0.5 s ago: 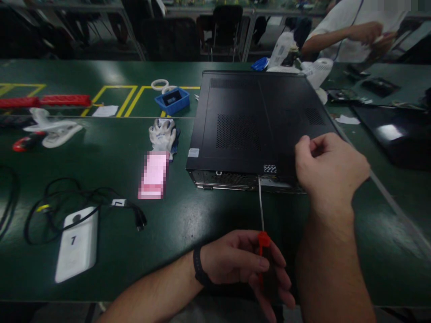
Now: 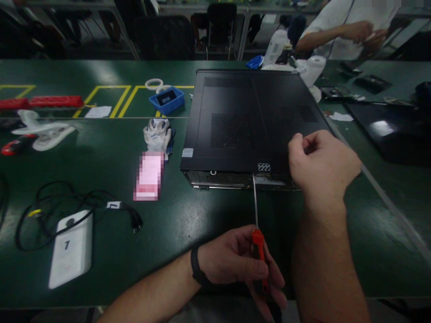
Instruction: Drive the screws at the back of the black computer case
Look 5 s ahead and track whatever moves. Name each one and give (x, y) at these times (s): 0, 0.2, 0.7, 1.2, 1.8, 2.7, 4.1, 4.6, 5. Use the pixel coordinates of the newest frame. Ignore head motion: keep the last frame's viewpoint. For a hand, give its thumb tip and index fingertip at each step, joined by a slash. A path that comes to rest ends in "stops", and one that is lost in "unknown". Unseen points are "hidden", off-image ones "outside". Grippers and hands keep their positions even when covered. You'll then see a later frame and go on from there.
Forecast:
left hand: (261, 266)/(270, 256) (259, 258)/(272, 257) (260, 263)/(270, 256) (258, 261)/(278, 259) (259, 255)/(277, 259) (259, 258)/(271, 255) (258, 259)/(276, 260) (258, 258)/(275, 259) (259, 266)/(273, 260)

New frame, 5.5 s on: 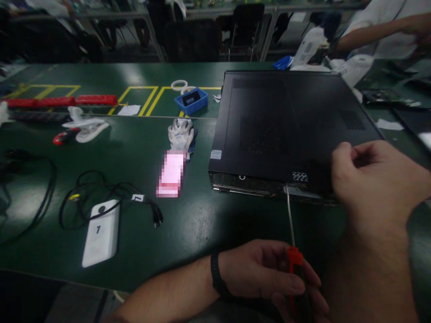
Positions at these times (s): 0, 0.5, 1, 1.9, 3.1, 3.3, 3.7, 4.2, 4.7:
red and black screwdriver: (295, 256) (296, 256) (292, 255) (296, 260) (241, 239) (234, 235) stops
left hand: (292, 284)/(315, 283) (293, 289)/(316, 289) (302, 298)/(311, 297) (309, 308)/(303, 278) (238, 245)/(235, 243) (230, 239)/(227, 230) (142, 219)/(128, 204) (124, 218)/(108, 205) (130, 213)/(116, 201)
right hand: (343, 151)/(351, 160) (344, 152)/(352, 160) (343, 150)/(349, 159) (344, 148)/(345, 158) (270, 214)/(264, 219) (244, 224)/(244, 230) (235, 240)/(236, 245) (227, 241)/(228, 247) (231, 238)/(230, 243)

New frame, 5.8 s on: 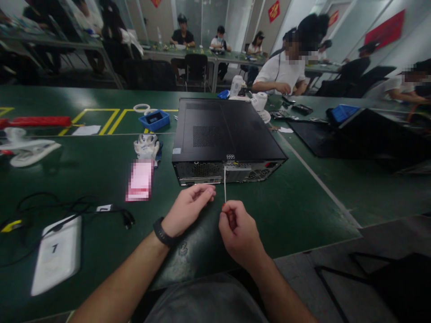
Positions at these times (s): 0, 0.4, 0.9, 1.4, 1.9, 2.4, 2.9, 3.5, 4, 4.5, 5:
red and black screwdriver: (225, 205) (226, 200) (227, 201) (235, 200) (240, 197) stops
left hand: (215, 188)/(215, 189) (224, 174)/(225, 180) (232, 176)/(232, 182) (235, 174)/(235, 182) (225, 168)/(226, 171) (219, 170)/(222, 157) stops
right hand: (223, 215)/(223, 215) (223, 206)/(224, 205) (226, 204)/(228, 200) (237, 213)/(238, 206) (246, 214)/(246, 207) (241, 215)/(246, 206) (240, 216)/(247, 207) (240, 216)/(247, 209) (243, 214)/(249, 207) stops

